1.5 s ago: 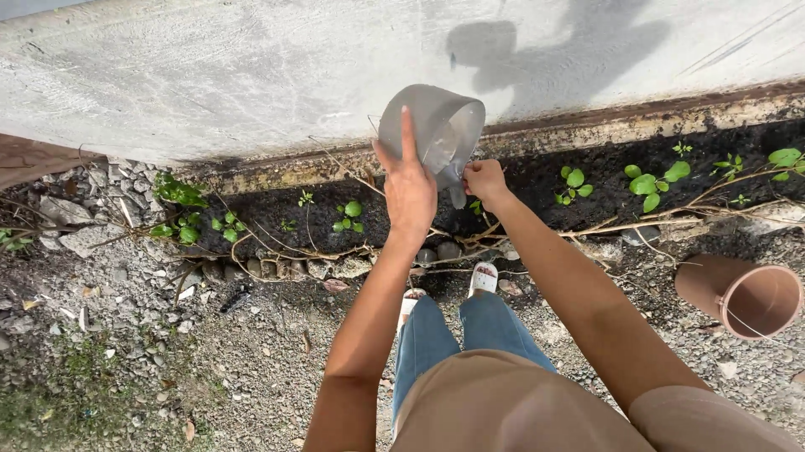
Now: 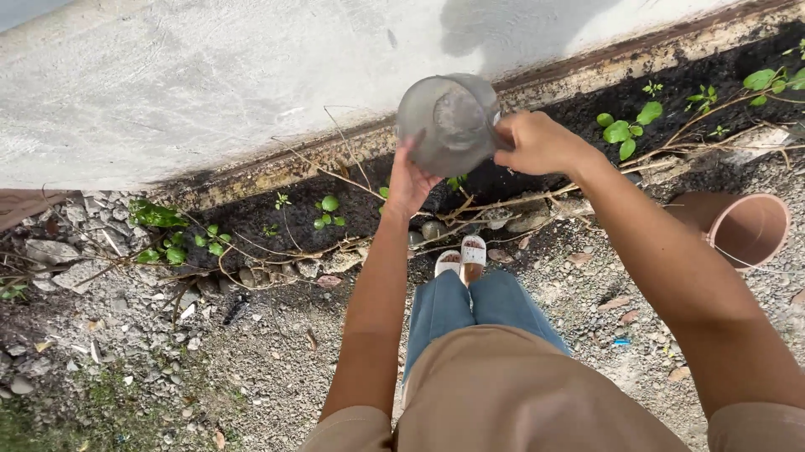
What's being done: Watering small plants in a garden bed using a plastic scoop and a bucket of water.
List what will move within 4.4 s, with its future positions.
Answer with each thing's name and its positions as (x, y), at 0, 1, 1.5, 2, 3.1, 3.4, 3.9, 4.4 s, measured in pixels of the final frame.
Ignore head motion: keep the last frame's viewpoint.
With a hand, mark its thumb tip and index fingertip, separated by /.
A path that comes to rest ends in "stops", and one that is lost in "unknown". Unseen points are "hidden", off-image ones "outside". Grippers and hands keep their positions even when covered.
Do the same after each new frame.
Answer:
translucent gray plastic scoop: (448, 123) (494, 126) (616, 133) outside outside outside outside outside
brown plastic bucket with wire handle: (729, 229) (729, 229) (729, 229) (729, 229) (722, 226) (708, 224) (756, 211) outside
left hand: (409, 141)/(429, 139) (452, 133)/(458, 143) (556, 134)/(563, 145) outside/(790, 170) (732, 214)/(716, 215) (712, 216)/(710, 220) (788, 211)/(780, 214) outside
right hand: (488, 157)/(500, 153) (552, 194)/(542, 170) (608, 182)/(599, 180) outside outside outside outside outside

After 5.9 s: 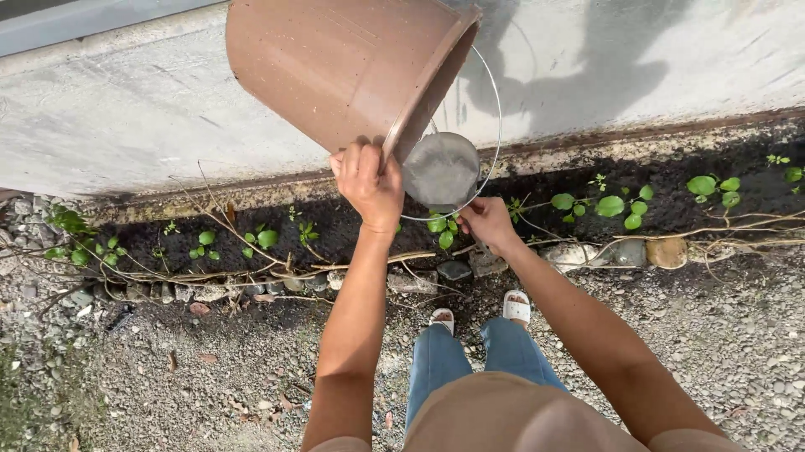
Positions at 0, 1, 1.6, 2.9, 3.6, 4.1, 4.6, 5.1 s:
translucent gray plastic scoop: (441, 171) (481, 170) (343, 280) (381, 280) (466, 169) (471, 159) (538, 136) (529, 121)
brown plastic bucket with wire handle: (352, 69) (384, 234) (356, 367) (378, 363) (387, 356) stops
left hand: (377, 147)/(383, 167) (385, 287)/(377, 288) (370, 409)/(367, 415) (378, 332)/(380, 330) (443, 203)/(439, 196) (443, 193)/(433, 191) (481, 161)/(489, 162) (480, 156)/(484, 156)
right hand: (461, 206)/(455, 214) (504, 203)/(502, 214) (378, 298)/(379, 305) (426, 296)/(424, 291) (504, 218)/(510, 201) (507, 206)/(513, 195) (567, 191)/(574, 180) (563, 177)/(567, 167)

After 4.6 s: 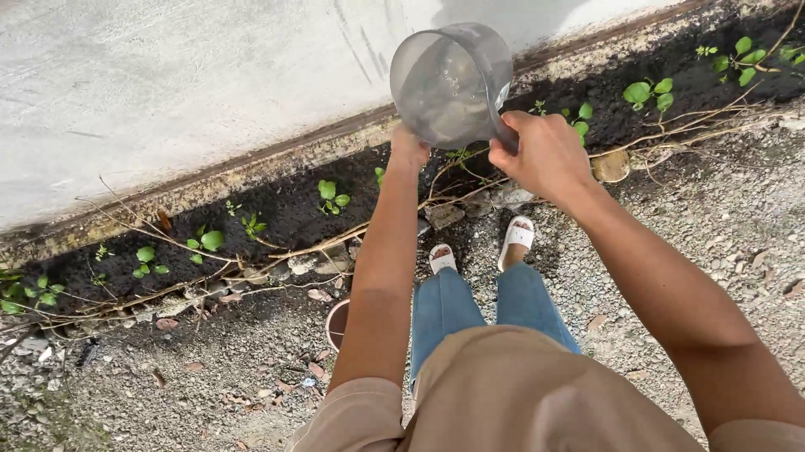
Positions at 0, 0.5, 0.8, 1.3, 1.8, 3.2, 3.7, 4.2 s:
translucent gray plastic scoop: (452, 87) (436, 72) (417, 82) (548, 47) outside outside outside outside
left hand: (409, 113)/(418, 111) (403, 111)/(408, 108) (388, 120)/(393, 117) (460, 101)/(460, 98) (590, 64)/(588, 66) (735, 39)/(741, 36) (792, 15)/(782, 19) (705, 55)/(692, 57)
right hand: (492, 146)/(499, 130) (484, 132)/(489, 118) (468, 136)/(470, 121) (595, 112)/(596, 94) (793, 69)/(797, 58) outside outside outside

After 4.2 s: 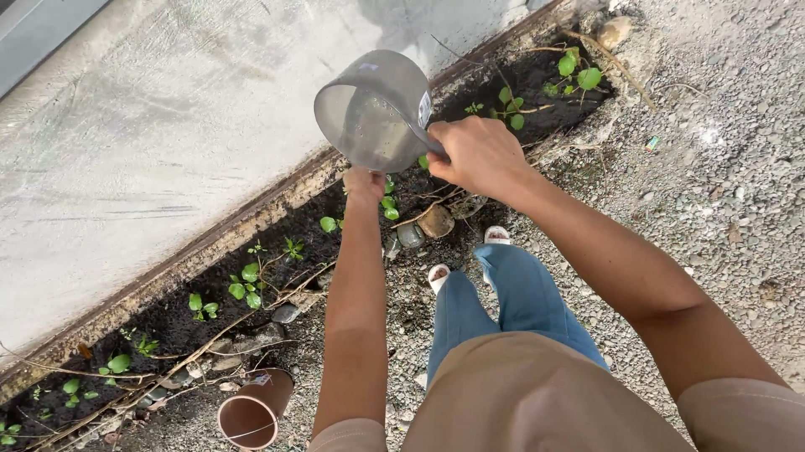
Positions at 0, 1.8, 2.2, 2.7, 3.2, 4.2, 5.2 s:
translucent gray plastic scoop: (374, 112) outside outside outside (367, 98) (378, 141) (448, 122)
left hand: (375, 168)/(373, 168) (521, 110)/(510, 107) (569, 21)/(573, 18) (574, 8)/(585, 8) (385, 150)/(387, 146) (323, 191)/(335, 208) (379, 215)/(338, 190)
right hand: (432, 155)/(435, 140) outside outside outside (449, 138)/(445, 128) (401, 201)/(401, 206) (407, 194)/(405, 200)

